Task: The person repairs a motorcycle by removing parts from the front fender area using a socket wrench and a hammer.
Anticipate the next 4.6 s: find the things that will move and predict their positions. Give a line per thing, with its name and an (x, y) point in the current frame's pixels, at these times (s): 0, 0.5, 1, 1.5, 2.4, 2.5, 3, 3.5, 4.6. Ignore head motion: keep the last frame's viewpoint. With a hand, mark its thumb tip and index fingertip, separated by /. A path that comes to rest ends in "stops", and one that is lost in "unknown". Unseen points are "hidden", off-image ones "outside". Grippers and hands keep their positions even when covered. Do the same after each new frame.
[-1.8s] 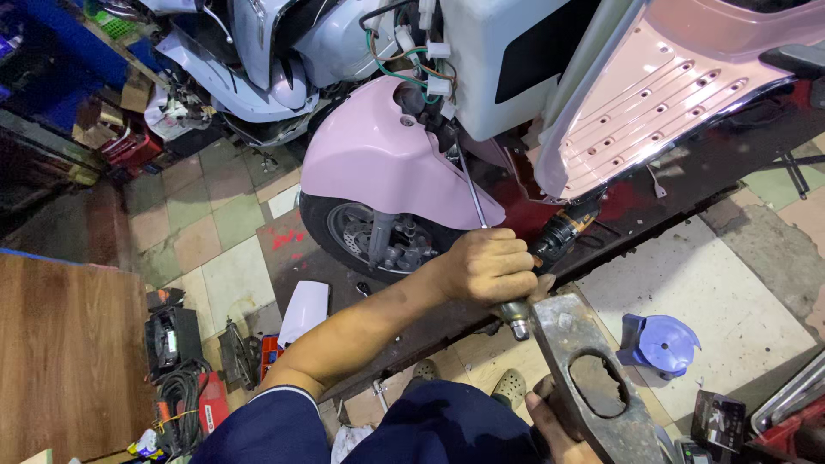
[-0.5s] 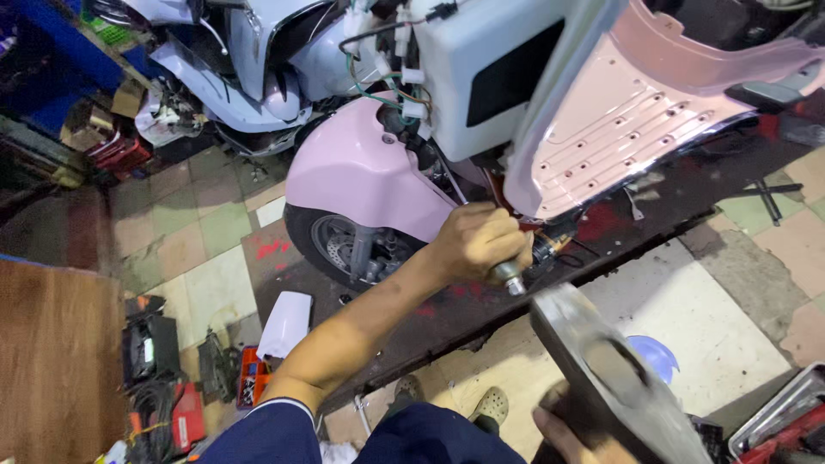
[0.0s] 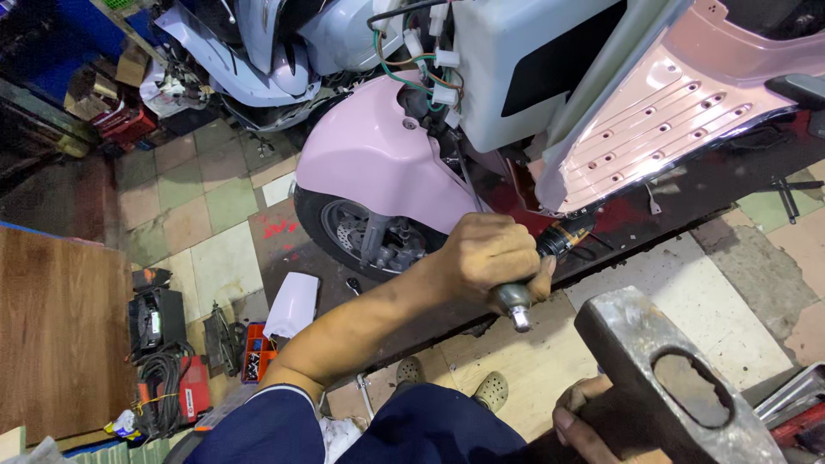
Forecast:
large steel hammer with wooden handle: (664, 393) (620, 392) (501, 395) (453, 403) (379, 341) (356, 443) (374, 408) (457, 370) (557, 329)
long screwdriver with metal strike cap: (496, 251) (431, 240) (309, 173) (307, 121) (436, 138) (444, 125) (468, 126) (387, 218) (442, 256)
left hand: (545, 258)/(518, 272) (476, 246)/(444, 256) (354, 171)/(332, 180) (354, 134)/(334, 141) (462, 168)/(452, 148) (473, 146)/(457, 142) (491, 148)/(476, 135) (424, 233)/(404, 226) (490, 268)/(457, 281)
right hand: (559, 414)/(570, 409) (530, 410)/(547, 411) (428, 397)/(450, 391) (388, 412)/(408, 412) (313, 353)/(349, 378) (270, 371)/(319, 387) (293, 359)/(335, 378) (394, 388)/(408, 418) (523, 369)/(542, 386)

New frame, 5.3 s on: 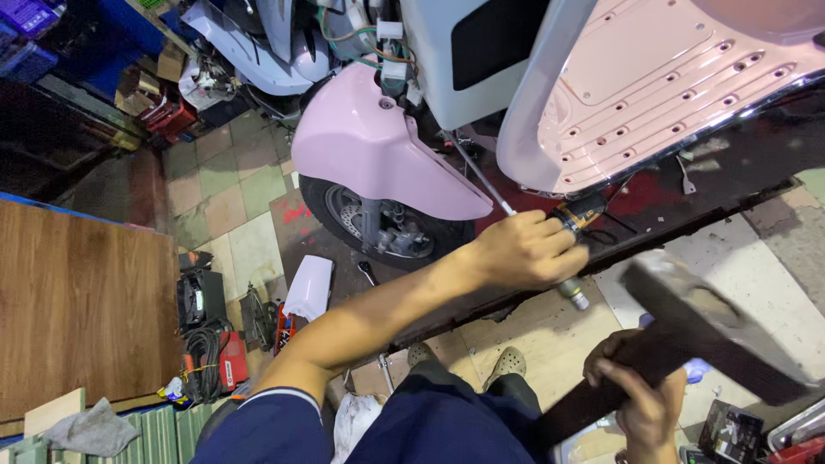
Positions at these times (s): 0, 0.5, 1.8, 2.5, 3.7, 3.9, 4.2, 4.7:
large steel hammer with wooden handle: (664, 348) (644, 401) (645, 393) (599, 347) (572, 386) (593, 396) (570, 389) (547, 412)
long screwdriver with metal strike cap: (522, 229) (555, 215) (431, 246) (444, 222) (448, 250) (428, 251) (404, 241) (399, 229)
left hand: (574, 260)/(556, 259) (607, 229)/(588, 232) (483, 254)/(485, 232) (510, 241)/(507, 218) (495, 248)/(493, 236) (505, 244)/(481, 238) (485, 233)/(471, 225) (485, 207)/(463, 212)
right hand: (604, 368)/(605, 357) (609, 403)/(595, 390) (570, 413)/(578, 391) (544, 385)/(547, 377) (519, 397)/(528, 372) (520, 396)/(528, 370) (514, 392)/(523, 367) (505, 406)/(514, 381)

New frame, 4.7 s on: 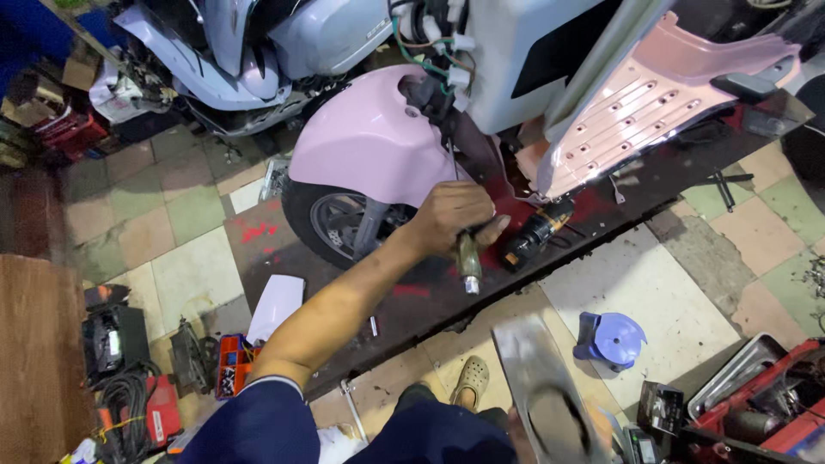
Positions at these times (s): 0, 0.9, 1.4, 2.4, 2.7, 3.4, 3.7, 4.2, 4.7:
large steel hammer with wooden handle: (548, 406) (422, 379) (414, 341) (392, 326) (401, 330) (366, 299) stops
long screwdriver with metal strike cap: (464, 235) (330, 415) (303, 318) stops
ratchet wrench with dark grip: (356, 310) (356, 310) (356, 310) (324, 303) (322, 320) (377, 312) (455, 296) (480, 274) (450, 267)
chrome deep socket: (374, 326) (374, 326) (374, 326) (329, 314) (327, 332) (346, 306) (396, 259) (419, 223) (407, 242)
left hand: (501, 217)/(481, 222) (348, 401)/(339, 401) (361, 322)/(342, 302) (329, 309)/(332, 308) (326, 326)/(330, 326) (349, 308)/(360, 306) (401, 266)/(401, 254) (421, 238)/(423, 215) (405, 243)/(401, 232)
right hand: (506, 406)/(511, 381) (434, 403)/(436, 377) (417, 365)/(424, 345) (396, 349)/(399, 315) (390, 338)/(388, 309) (396, 318)/(400, 312) (450, 291)/(450, 277) (465, 304)/(457, 255) (450, 258)/(451, 267)

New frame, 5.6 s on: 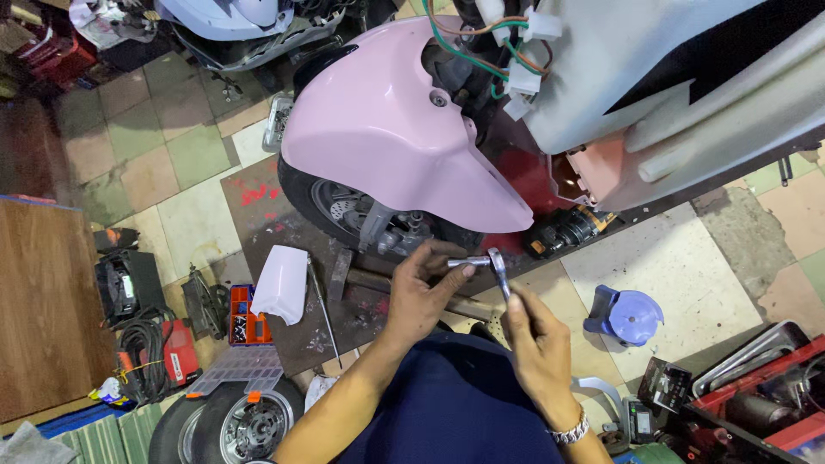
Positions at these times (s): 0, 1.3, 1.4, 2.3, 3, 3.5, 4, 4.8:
ratchet wrench with dark grip: (508, 296) (515, 285) (519, 291) (522, 298) (462, 204) (459, 128) (456, 94) (449, 97)
chrome deep socket: (464, 263) (470, 261) (473, 264) (492, 240) hidden hidden hidden hidden
left hand: (470, 269)/(463, 253) (477, 268)/(474, 256) (481, 275)/(478, 254) (470, 227)/(490, 250) (439, 250)/(439, 203) (465, 152)/(453, 108) (472, 114)/(455, 66) (421, 111)/(417, 87)
right hand: (514, 304)/(505, 285) (506, 293)/(518, 247) (512, 294)/(521, 252) (513, 264)/(504, 222) (518, 193)/(519, 187) (517, 104)/(523, 91) (515, 93)/(516, 84) (508, 102)/(516, 87)

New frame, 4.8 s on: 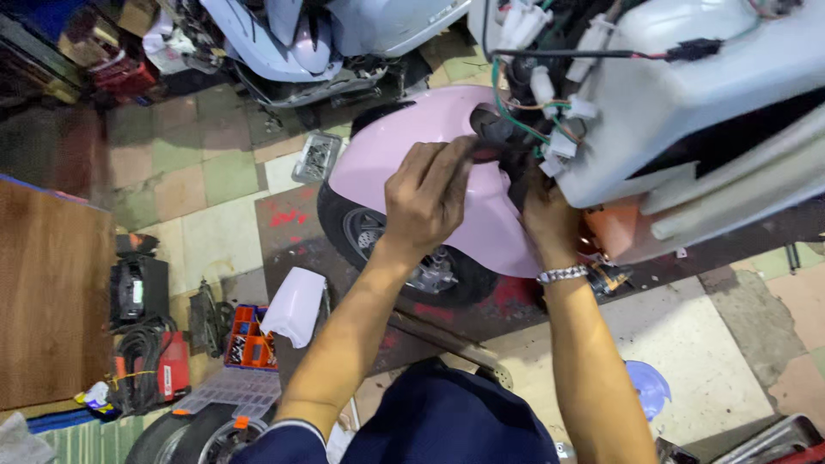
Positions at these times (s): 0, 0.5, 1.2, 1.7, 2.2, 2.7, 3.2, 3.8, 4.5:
ratchet wrench with dark grip: (483, 153) (514, 209) (541, 211) (546, 214) (544, 217) (493, 253) (486, 258) (483, 228) (496, 153)
left hand: (462, 162)/(463, 142) (518, 218)/(514, 200) (547, 242)/(541, 219) (554, 248)/(546, 225) (535, 251)/(536, 234) (491, 274)/(480, 227) (485, 265)/(495, 238) (482, 248)/(472, 214) (487, 166)/(478, 133)
right hand: (532, 164)/(540, 152) (542, 174)/(549, 161) (526, 173)/(548, 148) (530, 172)/(548, 147) (543, 181)/(554, 158) (527, 218)/(531, 199) (514, 232)/(521, 215) (533, 201)/(549, 180) (539, 163)/(541, 151)

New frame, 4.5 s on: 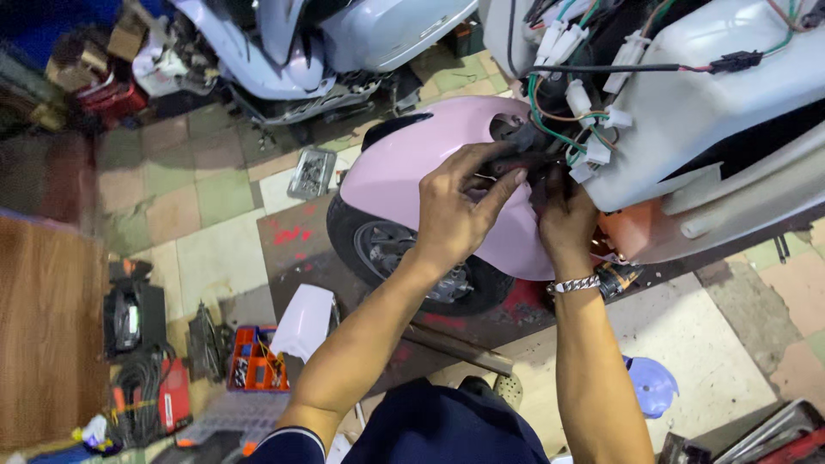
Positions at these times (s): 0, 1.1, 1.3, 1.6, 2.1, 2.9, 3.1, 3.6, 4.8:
ratchet wrench with dark grip: (518, 162) (599, 236) (582, 228) (559, 249) (429, 328) (365, 357) (366, 353) hidden (373, 374)
left hand: (520, 175)/(509, 144) (604, 273)/(616, 252) (603, 269)/(598, 248) (565, 285)/(552, 263) (449, 339)/(449, 311) (372, 369)/(364, 349) (376, 367)/(365, 346) (405, 315)/(403, 300) (537, 182)/(549, 165)
right hand: (556, 171)/(556, 159) (555, 179)/(569, 168) (554, 186)/(568, 174) (558, 198)/(567, 187) (466, 330)/(471, 315) (558, 221)/(560, 209) (557, 189)/(559, 180) (543, 180)/(546, 185) (549, 179)/(563, 158)

